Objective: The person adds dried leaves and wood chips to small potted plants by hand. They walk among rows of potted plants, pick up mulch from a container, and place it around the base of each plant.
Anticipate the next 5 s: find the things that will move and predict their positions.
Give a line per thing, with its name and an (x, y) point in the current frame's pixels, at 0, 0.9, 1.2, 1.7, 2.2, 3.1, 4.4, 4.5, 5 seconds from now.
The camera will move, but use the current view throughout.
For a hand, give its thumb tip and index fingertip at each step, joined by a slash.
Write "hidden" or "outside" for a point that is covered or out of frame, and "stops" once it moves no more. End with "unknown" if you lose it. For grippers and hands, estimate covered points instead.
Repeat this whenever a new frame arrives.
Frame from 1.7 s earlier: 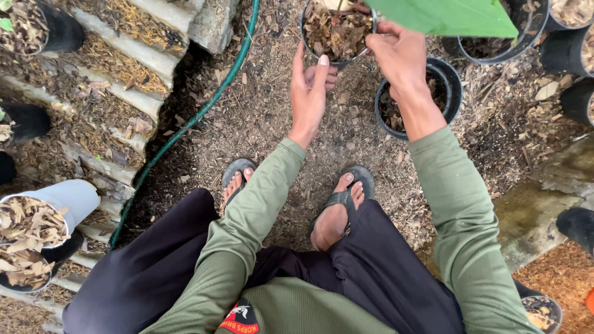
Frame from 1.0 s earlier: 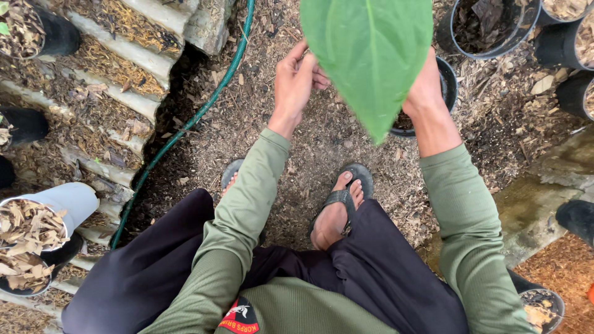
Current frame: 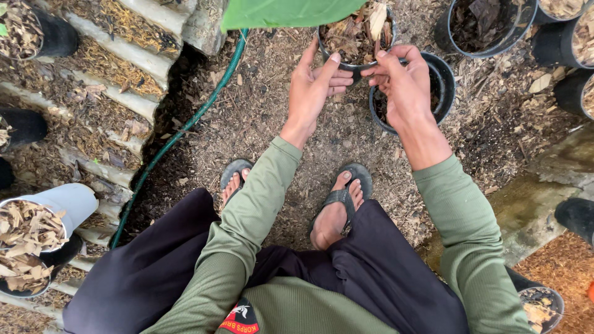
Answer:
small black pot with a large heart-shaped leaf plant: (356, 35) (348, 46) (356, 55) (361, 61) (364, 64) (367, 71) (373, 81) stops
left hand: (336, 57)/(317, 35) (319, 63)/(310, 39) (326, 70)/(317, 42) (331, 73)/(324, 46) (331, 75)/(332, 54) (325, 88)/(330, 78) (310, 107)/(308, 70) (316, 107)/(311, 70) (311, 109)/(308, 70)
right hand: (382, 53)/(389, 53) (400, 91)/(409, 76) (386, 103)/(390, 77) (387, 96)/(397, 86) (414, 87)/(415, 79) (408, 58)/(413, 47) (433, 67)/(409, 62) (440, 68)/(412, 60) (440, 73)/(416, 71)

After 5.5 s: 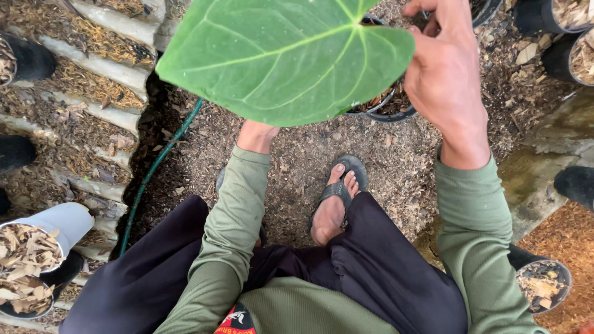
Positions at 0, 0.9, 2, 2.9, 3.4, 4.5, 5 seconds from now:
small black pot with a large heart-shaped leaf plant: (352, 72) (352, 72) (343, 57) (351, 58) (348, 57) (319, 35) (315, 58)
left hand: (291, 105)/(287, 67) (285, 106)/(281, 67) (296, 84)/(285, 55) (297, 93)/(283, 57) (294, 95)/(280, 57) (291, 56)/(296, 46) (294, 71)/(293, 61)
right hand: (414, 40)/(389, 43) (408, 41)/(384, 24) (397, 68)/(370, 62) (414, 55)/(383, 37) (407, 61)/(381, 53) (379, 68)/(374, 46) (371, 75)/(369, 56)

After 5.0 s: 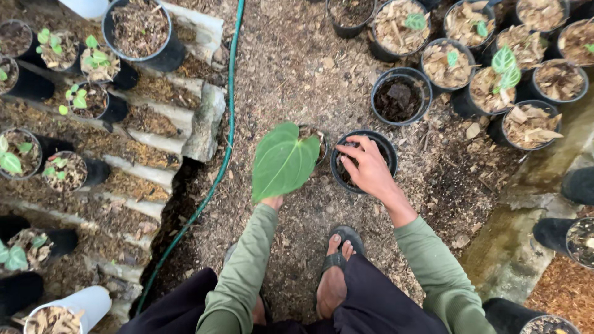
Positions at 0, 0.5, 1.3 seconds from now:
right hand: (343, 161)/(339, 148) (340, 164)/(336, 153) (350, 163)/(353, 159)

